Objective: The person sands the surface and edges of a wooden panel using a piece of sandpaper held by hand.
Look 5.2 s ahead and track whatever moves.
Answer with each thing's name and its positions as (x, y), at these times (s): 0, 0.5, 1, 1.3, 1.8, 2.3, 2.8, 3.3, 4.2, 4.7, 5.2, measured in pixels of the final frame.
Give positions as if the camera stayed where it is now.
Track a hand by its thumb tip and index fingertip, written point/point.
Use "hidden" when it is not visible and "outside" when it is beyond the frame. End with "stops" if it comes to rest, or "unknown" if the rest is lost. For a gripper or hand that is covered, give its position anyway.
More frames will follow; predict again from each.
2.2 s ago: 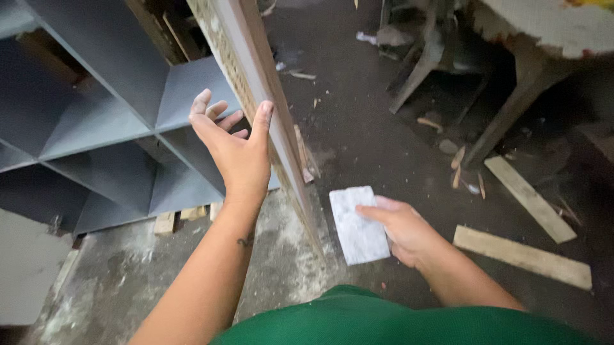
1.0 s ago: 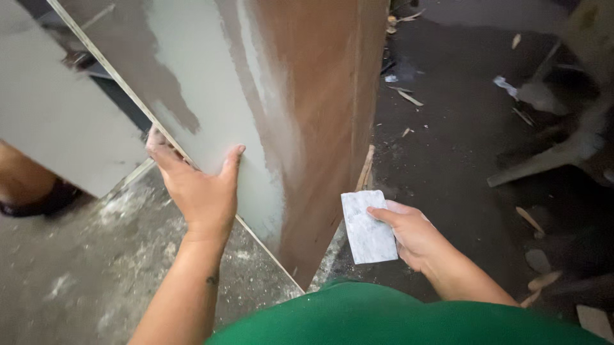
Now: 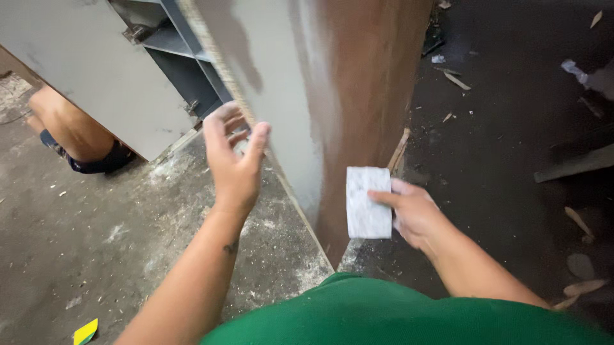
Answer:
folded gray sandpaper: (368, 203) (330, 165) (324, 182) (319, 182) (265, 129) (259, 125) (280, 128) (301, 132) (275, 142) (262, 148) (291, 129)
brown wooden door panel with gray filler: (312, 101) (272, 89) (268, 84) (254, 88) (261, 84) (269, 90) (264, 88) (251, 102) (270, 136) (262, 136) (239, 122)
left hand: (264, 124)/(240, 107) (244, 106)/(226, 85) (250, 114)/(217, 77) (210, 72)/(173, 43) (210, 73)/(208, 52) (219, 76)/(224, 60) (215, 76)/(222, 65) (225, 85)/(209, 63) (252, 176)/(251, 151) (244, 176)/(245, 152) (214, 123)/(198, 88)
right hand: (372, 193)/(364, 185) (333, 151)/(329, 142) (324, 171)/(322, 157) (318, 172)/(317, 155) (266, 114)/(297, 97) (241, 159)/(269, 103) (279, 152)/(282, 113) (303, 152)/(308, 115) (276, 175)/(283, 128) (262, 179)/(267, 131) (286, 150)/(297, 109)

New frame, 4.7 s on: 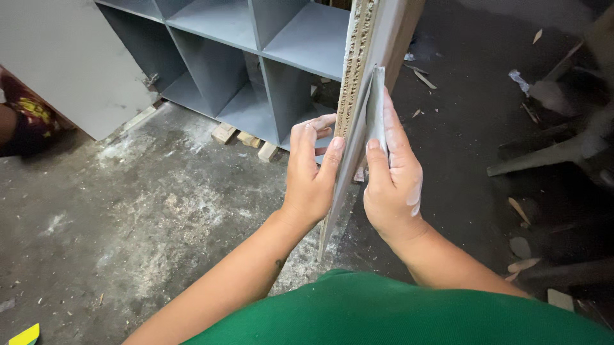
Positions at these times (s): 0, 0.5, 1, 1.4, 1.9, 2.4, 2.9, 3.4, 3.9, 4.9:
folded gray sandpaper: (376, 108) (380, 97) (344, 17) (393, 64) (398, 36) (344, 80) (352, 82) (362, 81) outside (319, 109)
brown wooden door panel with gray filler: (362, 101) (359, 81) (373, 59) (362, 76) (359, 77) (374, 59) (374, 52) (345, 56) (375, 56) (353, 57)
left hand: (341, 140)/(336, 118) (337, 80)/(317, 45) (324, 53)/(320, 42) (339, 42)/(324, 27) (344, 32)/(326, 10) (341, 30)/(323, 13) (342, 32)/(325, 13) (293, 20)/(297, 21) (290, 23)/(292, 6) (298, 31)/(293, 0)
right hand: (372, 139)/(384, 92) (376, 116)/(385, 77) (346, 76)/(354, 15) (404, 81)/(406, 47) (404, 55)/(415, 21) (351, 92)/(349, 91) (354, 114)/(358, 79) (379, 82)/(366, 60) (337, 31)/outside (337, 130)/(329, 83)

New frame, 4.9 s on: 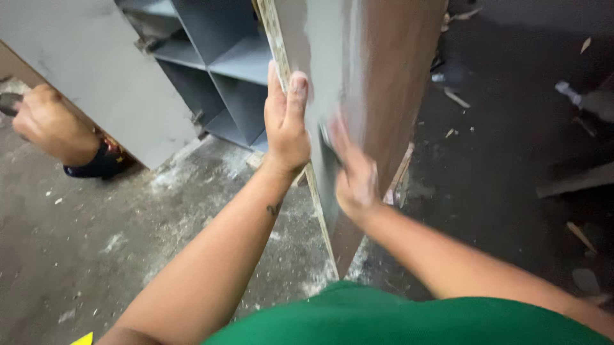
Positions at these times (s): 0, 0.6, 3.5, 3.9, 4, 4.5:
folded gray sandpaper: (327, 142) (336, 157) (463, 226) (379, 187) (366, 178) (348, 127)
brown wooden door panel with gray filler: (353, 96) (352, 101) hidden (374, 154) (370, 142) (375, 112)
right hand: (346, 161)/(334, 119) (356, 173)/(335, 132) (467, 233)/(471, 216) (388, 216)/(389, 192) (374, 209)/(374, 183) (352, 177)/(345, 145)

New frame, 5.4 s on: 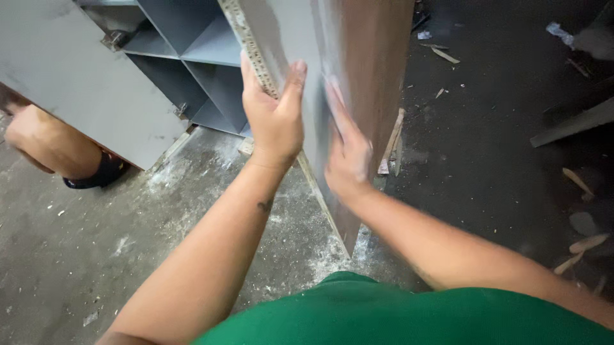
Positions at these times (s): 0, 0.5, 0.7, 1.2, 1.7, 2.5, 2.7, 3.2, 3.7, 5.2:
folded gray sandpaper: (328, 101) (325, 116) (341, 174) (356, 180) (359, 165) (354, 199) (343, 120) (321, 41) outside (337, 13)
brown wooden door panel with gray filler: (341, 81) (339, 82) (330, 95) (324, 100) (320, 106) (341, 110) (340, 87) (318, 85) (308, 94) (314, 102)
left hand: (300, 66)/(277, 40) (303, 64)/(285, 47) (299, 64)/(280, 41) (297, 66)/(284, 46) (305, 63)/(295, 47) (312, 72)/(292, 47) (309, 65)/(277, 38) (309, 72)/(301, 42) (297, 72)/(299, 53) (310, 74)/(295, 49)
right hand: (338, 140)/(336, 103) (339, 151)/(334, 115) (354, 189)/(338, 157) (363, 196)/(350, 161) (360, 184)/(356, 150) (362, 206)/(356, 181) (352, 165)/(351, 129) (327, 102)/(329, 57) (317, 40)/outside (338, 58)/(340, 14)

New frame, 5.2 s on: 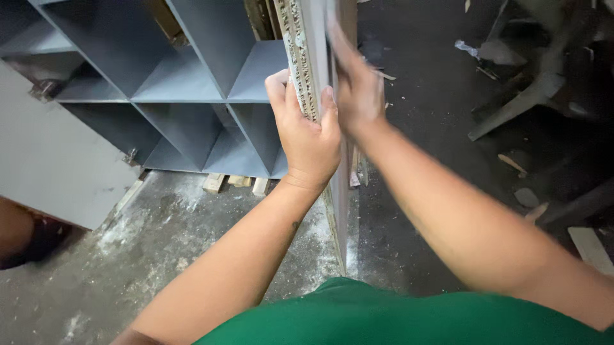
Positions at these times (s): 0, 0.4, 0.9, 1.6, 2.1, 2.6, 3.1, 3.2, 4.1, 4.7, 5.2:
folded gray sandpaper: (332, 34) (333, 22) (334, 78) (370, 182) (372, 208) (373, 203) (374, 204) (374, 205) (350, 178) (350, 170) (369, 176)
brown wooden door panel with gray filler: (336, 115) (338, 118) (336, 107) (346, 113) (352, 110) (355, 114) (357, 113) (357, 111) (352, 109) stops
left hand: (329, 90)/(312, 68) (331, 93)/(317, 72) (333, 92)/(314, 68) (336, 94)/(321, 72) (344, 94)/(323, 65) (346, 94)/(321, 60) (346, 94)/(326, 64) (347, 95)/(327, 64) (342, 91)/(319, 58) (337, 88)/(319, 65) (337, 87)/(321, 65)
right hand: (337, 74)/(335, 34) (343, 56)/(339, 12) (348, 132)/(345, 96) (380, 189)/(373, 173) (381, 211)/(375, 199) (381, 204)/(372, 193) (382, 206)/(374, 193) (383, 207)/(376, 194) (357, 180)/(348, 149) (364, 179)/(348, 149) (374, 186)/(361, 159)

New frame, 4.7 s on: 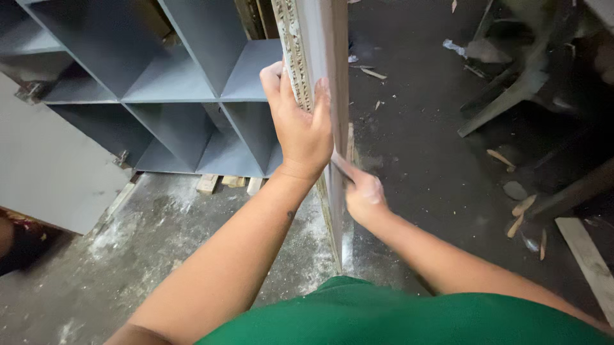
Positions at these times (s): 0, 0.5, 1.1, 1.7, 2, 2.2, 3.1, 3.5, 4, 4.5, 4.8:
folded gray sandpaper: (339, 165) (358, 170) (356, 161) (333, 174) (351, 99) (325, 7) (332, 132) (341, 160) (345, 180) (363, 180) (361, 176)
brown wooden door panel with gray filler: (334, 105) (333, 104) (330, 105) (331, 104) (330, 107) (331, 104) (330, 100) (333, 101) (332, 90) (337, 96) (338, 98)
left hand: (323, 82)/(304, 58) (322, 80)/(305, 59) (316, 82)/(300, 62) (318, 82)/(300, 58) (318, 85)/(303, 62) (321, 82)/(303, 61) (313, 86)/(301, 61) (315, 84)/(298, 52) (337, 94)/(308, 54) (331, 98)/(303, 55) (331, 97)/(305, 58)
right hand: (353, 173)/(337, 143) (363, 180)/(350, 153) (367, 180)/(358, 156) (350, 185)/(338, 157) (359, 110)/(355, 91) (337, 17)/outside (351, 160)/(332, 122) (355, 171)/(339, 140) (356, 195)/(342, 174) (375, 189)/(367, 172) (373, 184)/(364, 168)

